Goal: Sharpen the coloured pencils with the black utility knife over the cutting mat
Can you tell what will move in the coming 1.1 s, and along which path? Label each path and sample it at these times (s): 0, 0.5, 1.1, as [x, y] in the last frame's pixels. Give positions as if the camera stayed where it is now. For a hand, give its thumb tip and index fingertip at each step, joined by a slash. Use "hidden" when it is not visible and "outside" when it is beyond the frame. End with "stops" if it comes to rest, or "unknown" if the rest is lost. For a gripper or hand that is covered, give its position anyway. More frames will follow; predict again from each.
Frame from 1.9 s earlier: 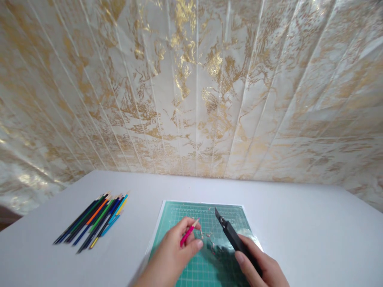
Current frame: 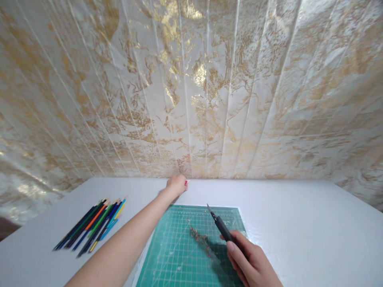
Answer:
pink coloured pencil: [186, 183] [182, 195] [184, 183]
left hand: [190, 187]/[188, 182] [187, 200]/[185, 194] [190, 190]/[188, 185]

